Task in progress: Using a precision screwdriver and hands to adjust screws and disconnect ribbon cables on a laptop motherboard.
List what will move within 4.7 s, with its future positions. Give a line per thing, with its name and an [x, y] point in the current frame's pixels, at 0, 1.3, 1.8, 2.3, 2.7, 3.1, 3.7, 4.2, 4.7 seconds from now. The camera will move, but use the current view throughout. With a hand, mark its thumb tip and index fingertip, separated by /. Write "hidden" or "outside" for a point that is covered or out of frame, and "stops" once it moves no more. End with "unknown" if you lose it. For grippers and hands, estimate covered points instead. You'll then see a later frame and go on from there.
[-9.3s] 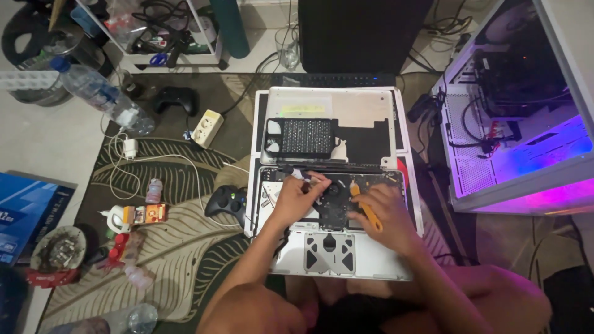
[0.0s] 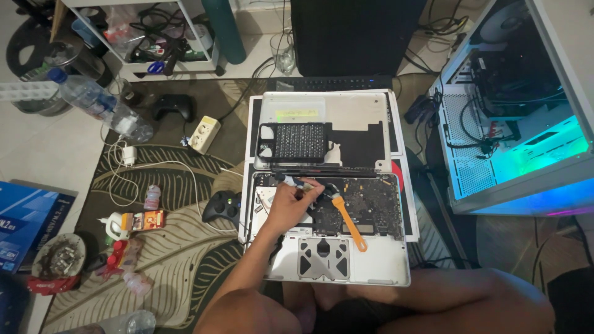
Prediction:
orange-handled brush: [347, 220] [347, 220] [347, 220] [347, 220] [346, 218] [355, 209] [346, 184] [346, 197] [342, 197]
left hand: [317, 193]/[318, 192] [319, 193]/[320, 193] [315, 191]/[316, 195] [315, 189]/[311, 203] [312, 189]/[315, 191] [312, 188]/[314, 186] [309, 186]/[311, 187] [303, 181]/[308, 182] [309, 186]/[312, 186]

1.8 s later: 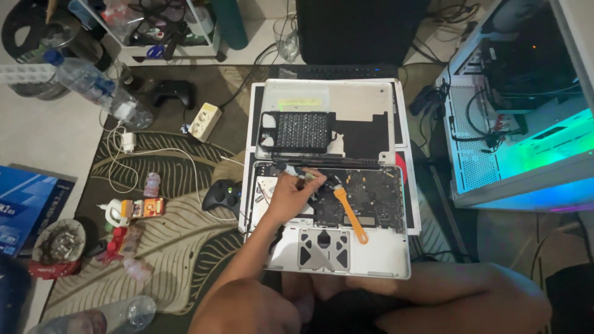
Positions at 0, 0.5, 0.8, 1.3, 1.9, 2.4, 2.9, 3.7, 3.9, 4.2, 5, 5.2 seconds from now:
orange-handled brush: [349, 212] [349, 212] [348, 209] [358, 200] [349, 175] [348, 188] [345, 188] [353, 175] [341, 179] [335, 190] stops
small yellow-green tool with a grey end: [302, 175] [295, 174] [294, 174] [293, 172] [291, 173] [292, 169] [294, 171] [297, 176] [295, 172] [288, 166] stops
left hand: [318, 182]/[318, 185] [318, 179]/[313, 194] [315, 179]/[317, 181] [314, 178]/[316, 176] [312, 176]/[314, 177] [306, 171]/[310, 172] [311, 176]/[315, 176] [318, 183]/[313, 200] [313, 172]/[318, 185] [295, 160]/[306, 166] stops

